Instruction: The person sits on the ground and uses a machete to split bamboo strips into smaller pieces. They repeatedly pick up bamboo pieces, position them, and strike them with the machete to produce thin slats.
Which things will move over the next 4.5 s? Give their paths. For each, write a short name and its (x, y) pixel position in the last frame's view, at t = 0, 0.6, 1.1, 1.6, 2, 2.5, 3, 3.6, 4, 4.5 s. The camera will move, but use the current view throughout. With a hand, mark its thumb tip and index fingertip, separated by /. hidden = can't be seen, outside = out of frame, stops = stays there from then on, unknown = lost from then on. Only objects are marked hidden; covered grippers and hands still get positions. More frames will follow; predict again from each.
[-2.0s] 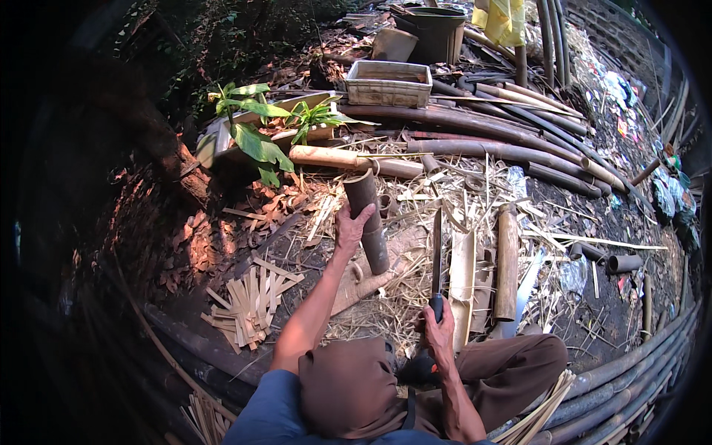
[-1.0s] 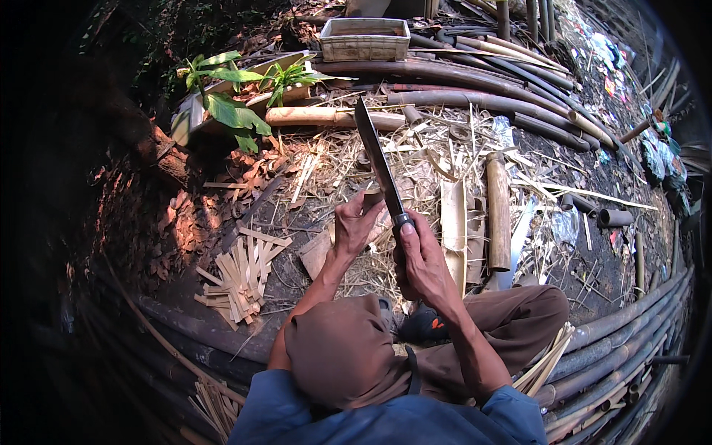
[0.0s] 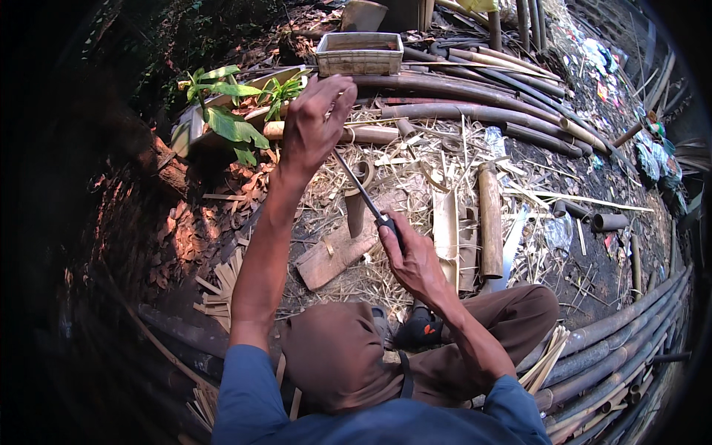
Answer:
machete with black handle: (358, 187) (368, 206) (365, 178) (386, 234) (395, 240) (416, 247) (385, 255) (395, 258) (363, 239) (364, 245)
dark bamboo section: (356, 204) (377, 186) (379, 178) (408, 251) (417, 240) (431, 249) stops
long bamboo strip: hidden hidden hidden (385, 273) (381, 269) (377, 264) (334, 199) (340, 207) (333, 222) (333, 226)
left hand: (355, 93)/(350, 89) (371, 144)/(364, 146) (281, 136)/(303, 110) (358, 210)/(350, 181) (385, 288)/(364, 272) (383, 286)/(359, 261) (334, 200)/(336, 193) (318, 175)/(321, 178) (283, 193)/(299, 203) (271, 202)/(290, 211)
right hand: (387, 231)/(388, 214) (390, 235)/(390, 222) (386, 224)/(389, 218) (383, 252)/(385, 249) (399, 258)/(405, 260) (415, 268)/(420, 266) (379, 282)/(385, 286) (391, 284)/(396, 287) (372, 273)/(376, 280) (369, 274)/(374, 282)

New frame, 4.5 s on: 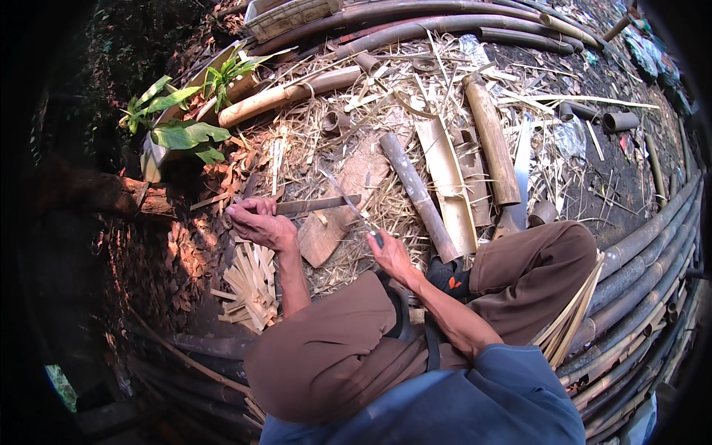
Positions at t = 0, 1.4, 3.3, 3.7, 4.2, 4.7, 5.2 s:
machete with black handle: (352, 206) (370, 208) (371, 218) (372, 211) (349, 202) (362, 215) (347, 202)
long bamboo strip: (301, 206) (304, 194) (278, 189) (297, 181) (305, 191) (312, 200) (310, 190)
left hand: (224, 208)/(250, 207) (234, 191)/(247, 192) (297, 188)/(277, 185) (304, 178)/(305, 178) (234, 183)/(248, 179) (249, 201)/(267, 197) (239, 179)/(253, 180)
right hand: (367, 237)/(375, 242) (380, 234)/(388, 240) (385, 238)/(390, 251) (385, 235)/(388, 251) (367, 238)/(375, 245) (376, 241)/(383, 245) (366, 236)/(371, 241)

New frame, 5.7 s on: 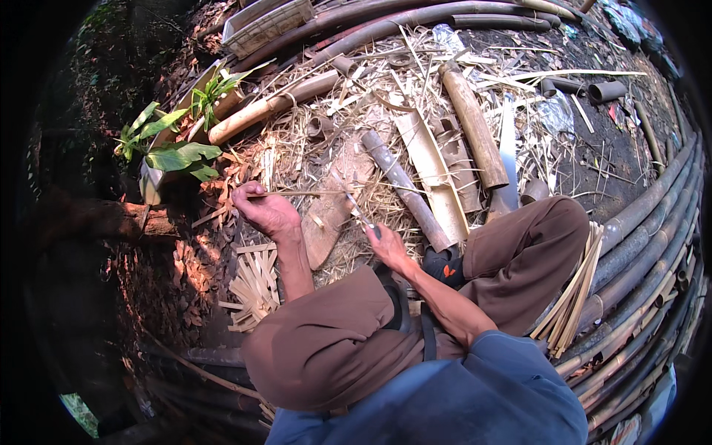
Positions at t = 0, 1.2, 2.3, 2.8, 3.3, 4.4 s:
machete with black handle: (355, 205) (324, 205) (292, 219) (311, 215) (317, 207) (368, 211)
long bamboo strip: (298, 194) (301, 198) (296, 207) (302, 205) (297, 203) (287, 207)
left hand: (236, 191)/(248, 195) (251, 201)/(265, 204) (228, 225)/(256, 232) (244, 231)/(270, 237) (232, 225)/(258, 233) (209, 217)/(232, 214)
right hand: (367, 227)/(374, 233) (344, 233)/(353, 233) (325, 247)/(335, 244) (346, 245)/(356, 243) (342, 238)/(350, 235) (381, 236)/(391, 240)

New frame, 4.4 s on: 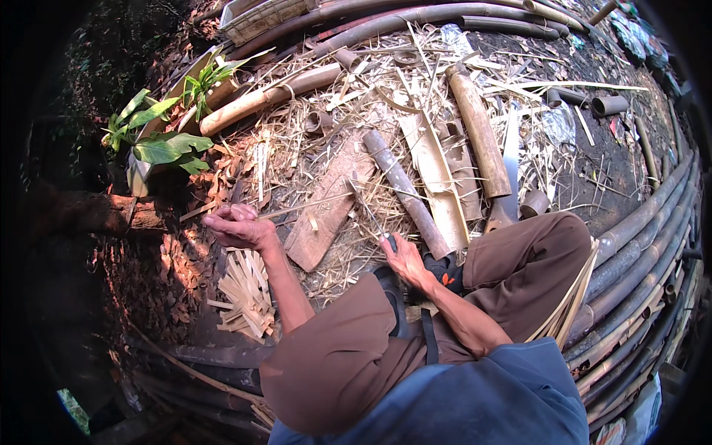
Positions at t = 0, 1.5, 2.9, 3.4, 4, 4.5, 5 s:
machete with black handle: (370, 214) (346, 217) (330, 224) (339, 229) (326, 228) (365, 227) (355, 230)
long bamboo strip: (290, 209) (286, 217) (294, 217) (299, 219) stops
left hand: (205, 218)/(229, 215) (209, 224)/(233, 224) (219, 223)/(241, 221) (227, 237)/(252, 235) (227, 242)/(251, 238) (228, 234)/(250, 229) (232, 237)/(255, 233)
right hand: (382, 240)/(391, 244) (373, 247)/(382, 246) (356, 256)/(362, 248) (363, 255)/(368, 252) (359, 259)/(362, 254) (376, 242)/(380, 238) (374, 252)/(379, 250)

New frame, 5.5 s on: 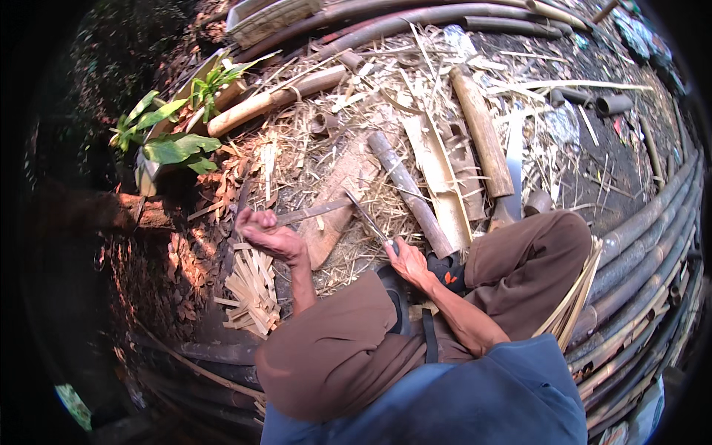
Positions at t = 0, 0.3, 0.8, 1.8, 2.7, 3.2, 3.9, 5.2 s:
machete with black handle: (370, 220) (367, 188) (335, 156) (327, 171) (328, 170) (341, 144) (376, 102) (365, 123)
long bamboo strip: (303, 214) (301, 192) (320, 179) (335, 186) (326, 186) (340, 172) (371, 119) (368, 115)
left hand: (239, 225)/(254, 210) (275, 171)/(287, 170) (309, 172)/(332, 178) (328, 175)/(349, 181) (343, 71)/(329, 79) (342, 129)/(332, 121) (388, 87)/(372, 84) (378, 86)/(367, 83)
right hand: (387, 245)/(396, 246) (389, 222)/(396, 232) (383, 213)/(374, 188) (376, 228)/(367, 199) (375, 220)/(364, 194) (365, 190)/(374, 180) (402, 145)/(404, 131) (397, 166)/(397, 155)

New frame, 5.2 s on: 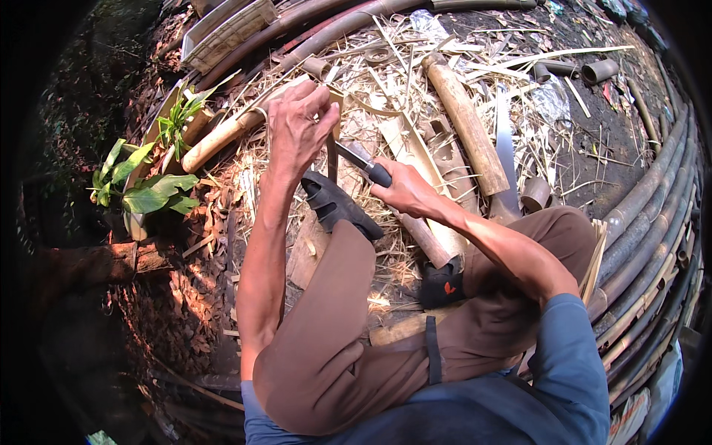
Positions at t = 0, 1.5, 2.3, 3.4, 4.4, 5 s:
machete with black handle: (334, 146) (317, 183) (267, 258) (299, 233) (251, 265) (317, 227)
long bamboo strip: (333, 142) (304, 172) (284, 257) (286, 249) (280, 246) (270, 249)
left hand: (337, 108)/(324, 106) (278, 147)/(264, 132) (235, 269)/(252, 269) (237, 266)/(257, 261) (221, 266)/(241, 263) (206, 267)/(229, 264)
right hand: (376, 187)/(374, 173) (339, 228)/(346, 220) (313, 290)/(320, 283) (331, 263)/(339, 259) (305, 288)/(310, 277) (333, 252)/(342, 254)

